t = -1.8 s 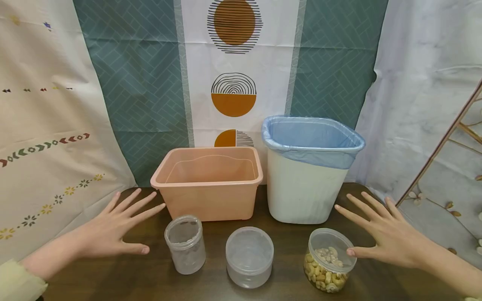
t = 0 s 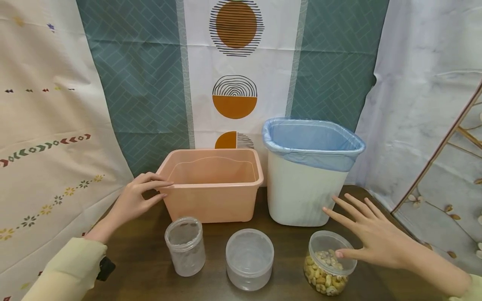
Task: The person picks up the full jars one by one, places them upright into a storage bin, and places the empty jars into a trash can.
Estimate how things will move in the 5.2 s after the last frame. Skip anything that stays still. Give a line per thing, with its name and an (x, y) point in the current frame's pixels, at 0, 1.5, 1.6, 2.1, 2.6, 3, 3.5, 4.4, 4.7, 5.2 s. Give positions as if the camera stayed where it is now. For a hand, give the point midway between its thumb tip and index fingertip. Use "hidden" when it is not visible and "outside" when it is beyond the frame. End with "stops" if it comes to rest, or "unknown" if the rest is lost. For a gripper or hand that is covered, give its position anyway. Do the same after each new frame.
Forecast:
clear jar of nuts: (329, 263) (329, 263) (329, 263) (329, 263) (322, 259) (309, 237) (289, 216) (246, 170) (235, 155) (230, 147)
right hand: (328, 232) (315, 254) (315, 255) (318, 259) (314, 255) (303, 236) (284, 212) (240, 164) (229, 150) (224, 141)

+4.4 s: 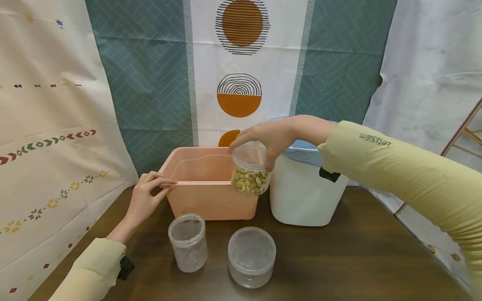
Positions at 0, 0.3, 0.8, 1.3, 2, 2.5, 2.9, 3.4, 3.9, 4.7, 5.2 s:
clear jar of nuts: (251, 169) (239, 153) (234, 145) (233, 157) (236, 166) (235, 166) (237, 166) (237, 167) (218, 178) stops
right hand: (244, 162) (234, 149) (228, 139) (227, 151) (230, 164) (229, 160) (229, 162) (229, 164) (228, 150) (258, 121) (299, 128)

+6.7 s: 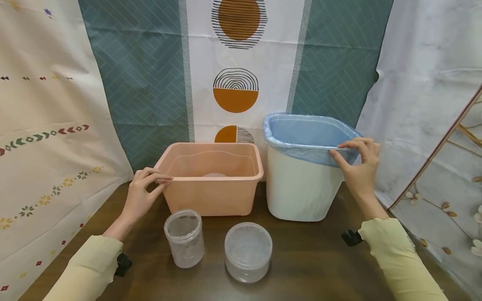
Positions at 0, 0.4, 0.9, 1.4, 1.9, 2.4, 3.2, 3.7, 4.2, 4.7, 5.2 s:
tall empty clear jar: (185, 238) (185, 238) (185, 238) (185, 238) (185, 238) (185, 238) (185, 238) (187, 236) (204, 203) (224, 169) (253, 123)
left hand: (167, 182) (166, 182) (166, 182) (166, 182) (175, 190) (195, 227) (190, 233) (194, 226) (213, 191) (232, 154) (261, 108)

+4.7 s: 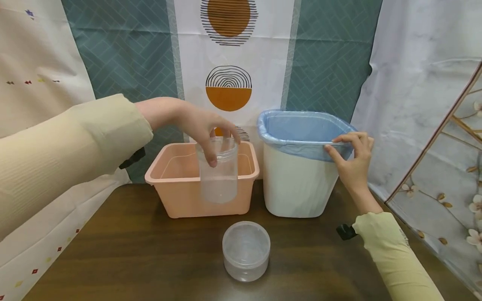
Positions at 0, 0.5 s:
tall empty clear jar: (218, 169) (245, 121)
left hand: (225, 154) (253, 106)

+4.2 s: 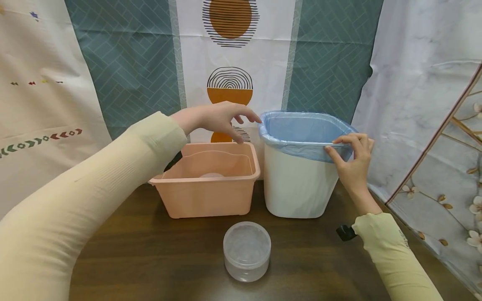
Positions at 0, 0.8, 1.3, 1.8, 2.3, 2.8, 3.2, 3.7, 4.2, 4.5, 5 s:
wide empty clear jar: (247, 252) (247, 252) (247, 252) (247, 252) (247, 252) (249, 252) (253, 244) (256, 206) (254, 170) (251, 149) (254, 120)
left hand: (250, 132) (250, 176) (251, 220) (251, 248) (254, 252) (254, 253) (259, 242) (265, 202) (264, 165) (260, 145) (264, 114)

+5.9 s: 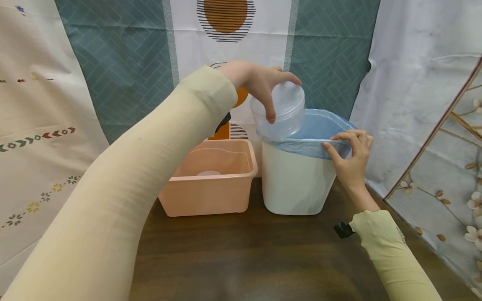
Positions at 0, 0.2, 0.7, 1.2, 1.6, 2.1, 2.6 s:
wide empty clear jar: (279, 110) (282, 107) (289, 108) (287, 121) (288, 122) hidden hidden
left hand: (288, 101) (291, 98) (297, 101) (295, 115) (296, 117) (294, 113) (289, 117)

